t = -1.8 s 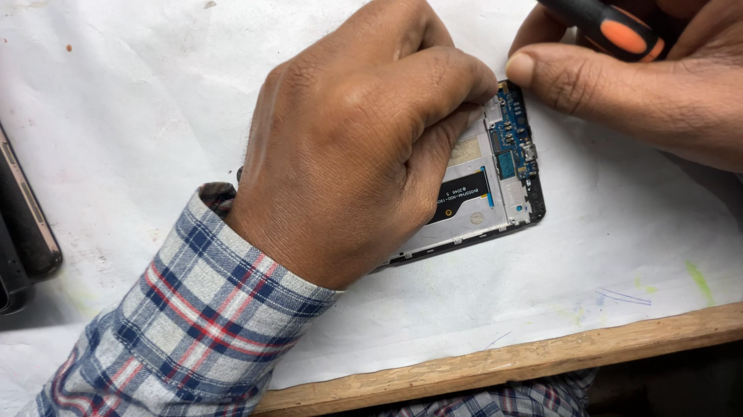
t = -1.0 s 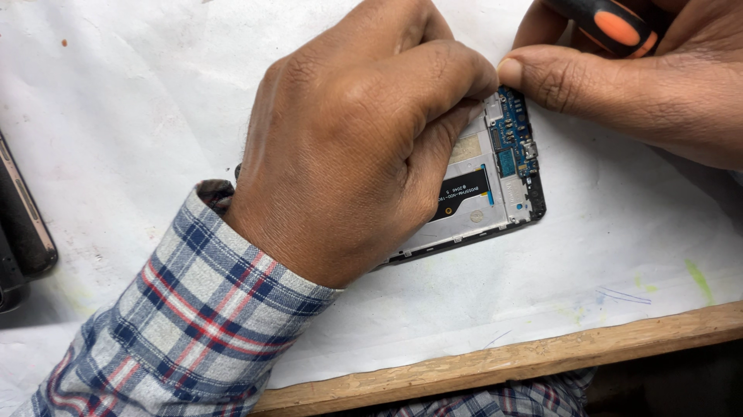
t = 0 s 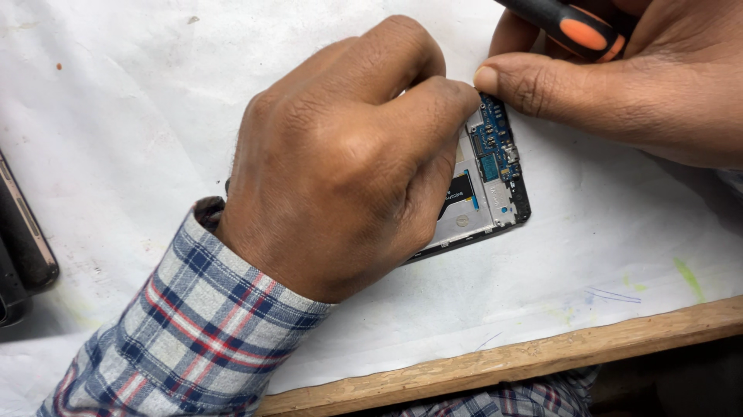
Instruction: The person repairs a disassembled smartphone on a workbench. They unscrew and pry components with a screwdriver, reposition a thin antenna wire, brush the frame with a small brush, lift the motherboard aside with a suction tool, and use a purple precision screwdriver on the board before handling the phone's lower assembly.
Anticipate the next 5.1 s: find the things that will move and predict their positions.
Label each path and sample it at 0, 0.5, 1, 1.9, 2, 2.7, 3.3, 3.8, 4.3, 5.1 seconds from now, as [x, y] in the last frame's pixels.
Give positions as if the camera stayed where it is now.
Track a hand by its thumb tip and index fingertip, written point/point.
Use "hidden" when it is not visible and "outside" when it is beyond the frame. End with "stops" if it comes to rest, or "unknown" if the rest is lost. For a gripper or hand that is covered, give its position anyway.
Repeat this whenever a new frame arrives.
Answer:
orange and black screwdriver: [563, 22] [577, 11] outside [541, 0] outside outside outside outside [387, 11] [378, 18]
left hand: [432, 126]/[433, 129] [489, 77]/[498, 54] [451, 95]/[451, 73] [424, 111]/[412, 92] [419, 112]/[407, 93] [351, 130]/[328, 126] [243, 176]/[204, 182] [268, 157]/[244, 157] [260, 161]/[230, 161] [249, 160]/[226, 160]
right hand: [499, 85]/[517, 72] [586, 28]/[591, 34] [587, 40]/[589, 26] [549, 47]/[562, 12] [524, 48]/[540, 10] [436, 64]/[441, 14] [323, 71]/[349, 49] [365, 51]/[386, 31] [333, 85]/[352, 55] [335, 81]/[359, 66]

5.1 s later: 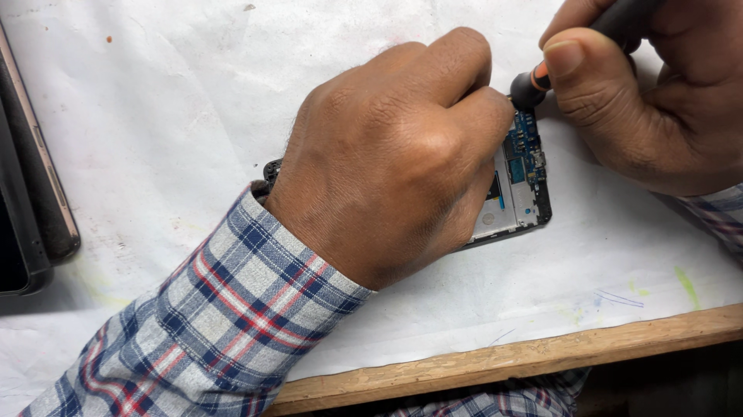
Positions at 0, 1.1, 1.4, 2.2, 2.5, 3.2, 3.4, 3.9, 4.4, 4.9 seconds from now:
orange and black screwdriver: [618, 19] [516, 89] [590, 44] [635, 108] [619, 82] [591, 38] [585, 40] [581, 40] [599, 45] [636, 69]
thin black antenna wire: hidden hidden hidden hidden hidden [525, 132] [528, 129] [522, 124] [533, 121] [544, 146]
left hand: [487, 130]/[481, 127] [442, 150]/[429, 148] [427, 174]/[421, 173] [478, 133]/[482, 117] [479, 135]/[480, 121] [504, 144]/[508, 133] [507, 143]/[511, 132] [505, 135]/[505, 127] [516, 132]/[510, 129] [528, 161]/[524, 158]
right hand: [557, 69]/[564, 59] [466, 122]/[467, 87] [508, 93]/[523, 87] outside/[604, 67] [717, 11]/[624, 61] outside/[604, 59] outside/[588, 63] outside/[585, 72] [673, 3]/[604, 82] [591, 111]/[583, 114]

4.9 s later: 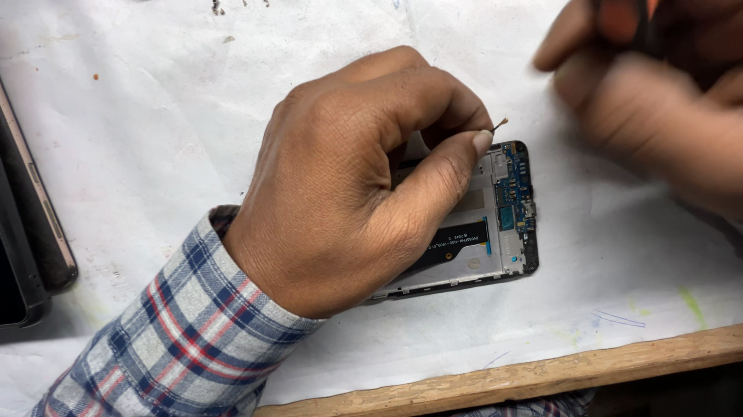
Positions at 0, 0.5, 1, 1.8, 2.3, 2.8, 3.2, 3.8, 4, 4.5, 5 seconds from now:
orange and black screwdriver: [625, 21] [572, 106] [571, 83] [666, 62] [666, 76] [588, 89] [566, 111] [601, 115] stops
thin black antenna wire: [497, 126] [500, 147] [497, 129] [508, 139] [502, 148] [473, 172] [471, 167] [469, 159] stops
left hand: [476, 147]/[473, 145] [481, 167]/[472, 150] [468, 148]/[464, 142] [487, 156]/[480, 159] [488, 163]/[482, 169] [443, 184]/[440, 199] [436, 179]/[428, 191] [446, 171]/[440, 181] stops
right hand: [568, 82]/[563, 90] [517, 154]/[525, 140] [520, 128]/[518, 116] [661, 0]/[586, 46] [699, 28]/[598, 75] [640, 68]/[582, 105] [589, 122]/[554, 95] [585, 129]/[556, 103] [587, 132]/[559, 108] [579, 137]/[555, 115] [573, 135]/[549, 117]

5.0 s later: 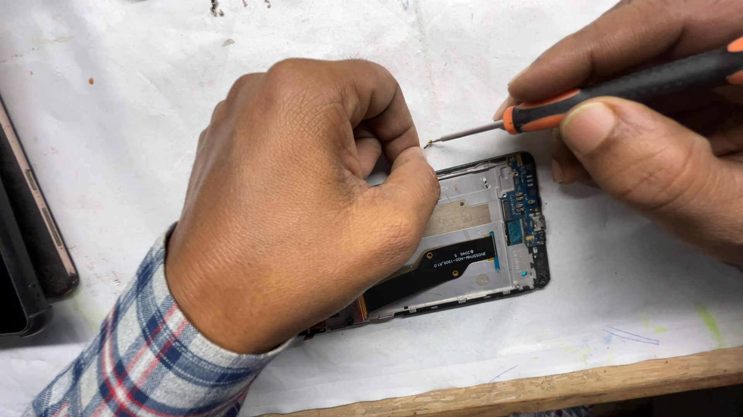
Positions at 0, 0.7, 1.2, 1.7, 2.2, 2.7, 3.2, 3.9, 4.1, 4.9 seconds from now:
orange and black screwdriver: [604, 94] [607, 91] [607, 91] [603, 27] outside outside [705, 13] outside outside outside
thin black antenna wire: [426, 146] [422, 146] [419, 146] [447, 135] [503, 143] [540, 107] [547, 115] [530, 78] [529, 75] [509, 124]
left hand: [400, 162]/[396, 171] [398, 164]/[390, 173] [398, 165]/[386, 173] [430, 142]/[418, 155] [471, 158]/[465, 161] [518, 129]/[505, 129] [534, 122]/[520, 124] [498, 99]/[497, 94] [499, 92]/[489, 92] [467, 132]/[459, 134]
right hand: [565, 117]/[538, 95] [558, 123]/[529, 93] [550, 126]/[522, 92] outside/[587, 24] outside/[574, 10] outside/[619, 32] [570, 118]/[571, 107] [574, 83]/[577, 76] [568, 81]/[570, 78] outside/[577, 17]

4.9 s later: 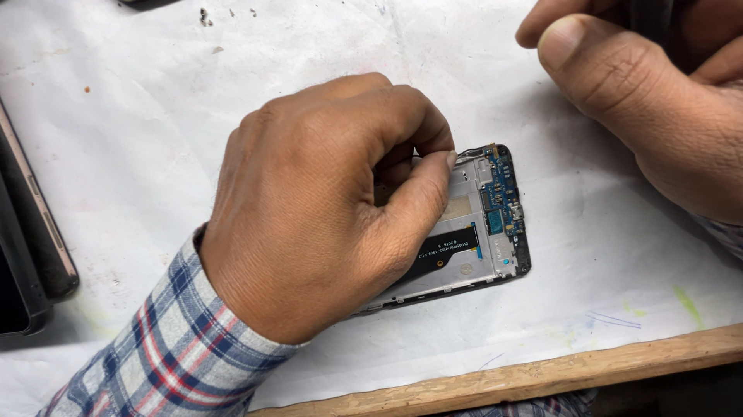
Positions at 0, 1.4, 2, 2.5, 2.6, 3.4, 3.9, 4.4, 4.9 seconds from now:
orange and black screwdriver: [651, 19] [666, 36] [598, 43] [575, 42] [568, 45] [698, 22] [611, 13] stops
thin black antenna wire: [471, 151] [483, 156] [481, 158] [484, 156] stops
left hand: [437, 158]/[431, 159] [446, 162]/[435, 172] [449, 161]/[434, 174] [454, 159]/[438, 172] [457, 160]/[442, 171] [452, 159]/[442, 172] [452, 158]/[445, 168] [450, 160]/[444, 174] [452, 158]/[441, 172]
right hand: [559, 40]/[532, 54] [535, 73]/[535, 46] [512, 140]/[523, 55] [509, 145]/[517, 61] [508, 147]/[512, 57] outside/[605, 19] outside/[642, 39] outside/[606, 45] outside/[602, 47]

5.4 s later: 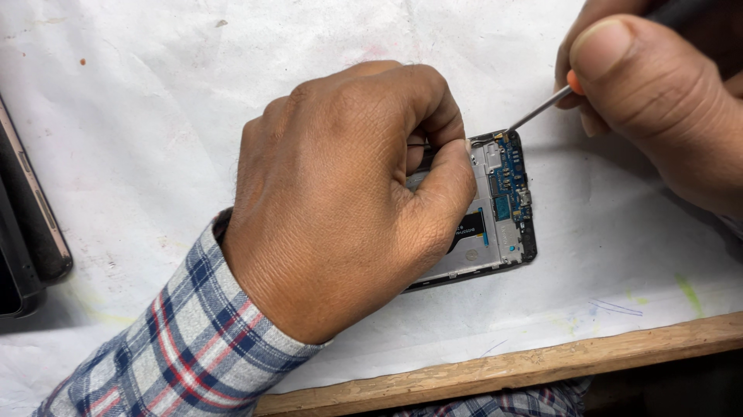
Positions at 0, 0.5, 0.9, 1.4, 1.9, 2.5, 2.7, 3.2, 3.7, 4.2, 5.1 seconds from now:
orange and black screwdriver: [577, 82] [569, 88] [660, 30] [685, 48] [690, 51] [719, 1] [616, 53] outside [703, 4] [696, 15] [691, 24]
thin black antenna wire: [482, 142] [481, 142] [482, 141] [489, 135] [490, 137] [494, 138] [495, 135] [490, 129] [488, 130] stops
left hand: [448, 149]/[437, 162] [449, 152]/[439, 161] [454, 149]/[439, 158] [457, 145]/[439, 158] [456, 145]/[446, 146] [458, 142]/[447, 148] [457, 142]/[445, 147] [453, 134]/[439, 148] [458, 139]/[438, 153] [455, 139]/[436, 152] [459, 143]/[444, 152]
right hand: [589, 52]/[574, 103] [572, 60]/[572, 100] [555, 69]/[565, 99] [573, 70]/[574, 95] [560, 77]/[575, 107] [619, 45]/[581, 70] outside/[607, 85] [624, 19]/[590, 92] [602, 45]/[589, 99] [597, 50]/[588, 95] [595, 56]/[574, 70]

